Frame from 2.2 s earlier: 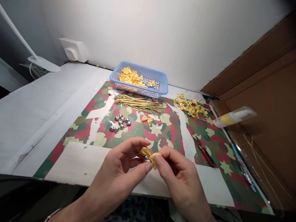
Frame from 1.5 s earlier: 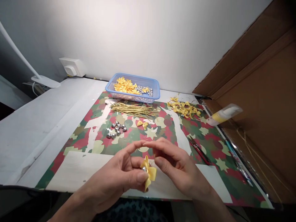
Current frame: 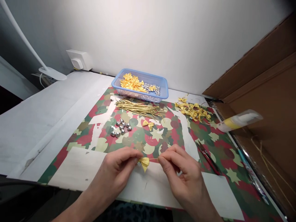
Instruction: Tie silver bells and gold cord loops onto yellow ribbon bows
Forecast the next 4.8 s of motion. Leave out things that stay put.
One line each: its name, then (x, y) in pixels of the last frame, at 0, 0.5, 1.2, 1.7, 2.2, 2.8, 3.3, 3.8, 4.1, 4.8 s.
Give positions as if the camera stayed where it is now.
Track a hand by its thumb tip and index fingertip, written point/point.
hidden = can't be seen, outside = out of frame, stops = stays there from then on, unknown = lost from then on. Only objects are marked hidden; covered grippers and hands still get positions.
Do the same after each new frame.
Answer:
yellow ribbon bow with silver bell: (144, 163) (144, 159) (142, 157) stops
gold cord: hidden hidden hidden (143, 154) (141, 157) (145, 175) (144, 173) (145, 176) (145, 175) (144, 179)
sewing needle with thread: (156, 159) (160, 152) hidden hidden hidden hidden hidden hidden hidden hidden
left hand: (138, 155)/(144, 160) (139, 151)/(148, 154) (133, 146)/(140, 146) (141, 134)/(147, 137) (149, 145)/(153, 153) (134, 155)/(142, 147) (132, 162)/(144, 161) (134, 165)/(146, 165) (134, 161)/(145, 163) (132, 170)/(148, 162)
right hand: (162, 155)/(160, 167) (168, 147)/(161, 150) (155, 118)/(157, 120) (150, 159)/(152, 171) (153, 174)/(143, 180) (152, 161)/(155, 179) (145, 169)/(154, 184) (146, 170)/(156, 184) (149, 168)/(158, 183) (145, 172)/(155, 187)

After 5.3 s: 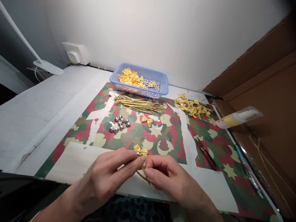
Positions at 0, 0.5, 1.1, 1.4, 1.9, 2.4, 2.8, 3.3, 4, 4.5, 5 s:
gold cord: (142, 176) (142, 175) (139, 165) (145, 170) (145, 173) (147, 177) (145, 177) (144, 177) (143, 172) (151, 177) (140, 167)
sewing needle with thread: hidden hidden (155, 153) (155, 153) hidden hidden hidden hidden hidden (151, 162) hidden
left hand: (131, 166)/(147, 160) (132, 159)/(141, 164) (138, 166)/(142, 155) (143, 162)/(146, 170) (141, 161)/(148, 165) (143, 162)/(148, 173) (143, 162)/(147, 172) (142, 160)/(146, 170) (140, 159)/(145, 167) (134, 147)/(141, 146) (135, 143)/(137, 146)
right hand: (142, 166)/(154, 182) (150, 167)/(144, 158) (156, 164)/(147, 167) (156, 165)/(147, 170) (159, 165)/(146, 168) (158, 166)/(145, 168) (158, 162)/(147, 167) (157, 165)/(145, 162) (156, 161)/(145, 166) (160, 158)/(153, 167) (149, 152)/(143, 158)

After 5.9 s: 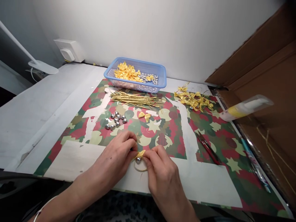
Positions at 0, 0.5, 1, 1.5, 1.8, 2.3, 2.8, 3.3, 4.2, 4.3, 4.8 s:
yellow ribbon bow with silver bell: (140, 155) (142, 157) (139, 152) (140, 152) (139, 153) (136, 150) (134, 149) (134, 149) (135, 149) (136, 149) (136, 153)
gold cord: (140, 170) (146, 172) (144, 172) (140, 167) (140, 169) (139, 166) (137, 170) (135, 171) (135, 169) (135, 169) (134, 173)
sewing needle with thread: hidden hidden hidden hidden hidden (184, 129) (136, 161) (139, 155) (139, 155) (139, 155) (138, 159)
left hand: (133, 147)/(135, 155) (137, 151)/(142, 159) (138, 156)/(141, 157) (136, 152)/(139, 159) (137, 153)/(141, 155) (137, 150)/(136, 150) (135, 153)/(130, 150) (133, 151)/(129, 148) (135, 151)/(132, 150) (135, 152)/(132, 150) (136, 158)/(133, 155)
right hand: (150, 156)/(142, 161) (155, 157)/(146, 161) (152, 153)/(143, 159) (152, 154)/(143, 158) (151, 156)/(142, 161) (183, 130)/(183, 104) (148, 160)/(135, 161) (152, 161)/(139, 157) (148, 160)/(139, 156) (149, 160)/(139, 159) (149, 163)/(138, 163)

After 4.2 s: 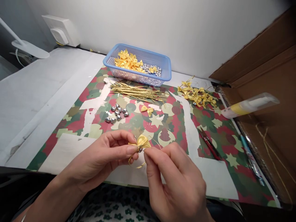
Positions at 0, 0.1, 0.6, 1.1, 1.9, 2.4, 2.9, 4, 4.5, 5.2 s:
yellow ribbon bow with silver bell: (141, 144) (142, 144) (142, 148) (144, 151) (145, 151) (146, 151) (143, 149) (147, 154) (141, 157) (149, 171)
gold cord: (141, 166) (141, 165) (140, 170) (139, 172) (139, 171) (138, 172) (136, 168) (138, 172) (140, 172) (146, 200)
sewing needle with thread: (144, 150) (144, 150) (143, 155) hidden hidden hidden hidden hidden hidden (172, 92)
left hand: (140, 146)/(137, 145) (140, 147)/(137, 145) (141, 154)/(138, 150) (143, 158)/(140, 155) (146, 156)/(143, 153) (147, 157)/(144, 155) (144, 154)/(141, 154) (147, 160)/(144, 157) (149, 164)/(145, 160) (150, 178)/(144, 168)
right hand: (154, 156)/(145, 152) (155, 156)/(145, 155) (154, 159)/(144, 159) (153, 160)/(143, 162) (152, 159)/(144, 160) (151, 157)/(145, 162) (149, 158)/(142, 160) (151, 155)/(153, 154) (147, 153)/(144, 164) (175, 80)/(179, 91)

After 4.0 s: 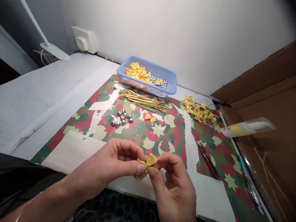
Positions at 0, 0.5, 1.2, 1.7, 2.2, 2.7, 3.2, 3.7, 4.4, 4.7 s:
yellow ribbon bow with silver bell: (149, 162) (143, 164) (150, 179) (158, 180) (144, 165) (142, 160) (140, 157) (141, 160) (141, 162) (142, 165)
gold cord: (140, 178) (141, 179) (145, 209) (154, 213) (138, 190) (140, 188) (131, 176) (136, 178) (135, 185) (134, 186)
sewing needle with thread: hidden hidden (179, 108) (106, 62) (164, 111) (156, 133) (148, 157) (157, 159) (175, 163) (155, 169)
left hand: (149, 168)/(146, 164) (150, 172)/(147, 168) (151, 186)/(145, 176) (159, 183)/(154, 180) (145, 168)/(141, 164) (142, 150)/(146, 155) (141, 147)/(142, 146) (138, 158)/(142, 163) (141, 159)/(144, 147) (141, 160)/(143, 163)
right hand: (152, 164)/(155, 163) (150, 160)/(146, 171) (183, 98)/(186, 108) (116, 64)/(119, 74) (163, 109)/(165, 109) (147, 156)/(147, 171) (154, 171)/(144, 164) (152, 164)/(143, 160) (182, 159)/(179, 147) (171, 167)/(160, 170)

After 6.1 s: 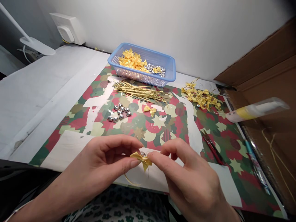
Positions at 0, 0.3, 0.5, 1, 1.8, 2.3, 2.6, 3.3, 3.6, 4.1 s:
yellow ribbon bow with silver bell: (142, 159) (143, 164) (143, 164) (144, 163) (147, 164) (145, 159) (143, 159) (145, 160) stops
gold cord: (135, 185) (135, 189) (135, 189) (137, 189) (140, 187) (143, 175) (143, 173) (138, 171) (137, 173) hidden
sewing needle with thread: (147, 157) (145, 159) (145, 158) (146, 158) (145, 149) hidden hidden hidden hidden hidden
left hand: (143, 158)/(144, 149) (143, 160)/(145, 148) (143, 161)/(146, 149) (141, 162)/(144, 151) (136, 162)/(146, 168) (134, 159)/(145, 164) (137, 161)/(146, 162) (143, 158)/(144, 170) (143, 160)/(146, 169) (146, 157)/(143, 168)
right hand: (163, 157)/(149, 159) (164, 155)/(145, 160) (161, 154)/(145, 158) (162, 153)/(144, 158) (165, 155)/(149, 157) (156, 158)/(148, 168) (159, 157)/(148, 166) (161, 159)/(147, 171) (161, 160)/(146, 169) (162, 161)/(141, 163)

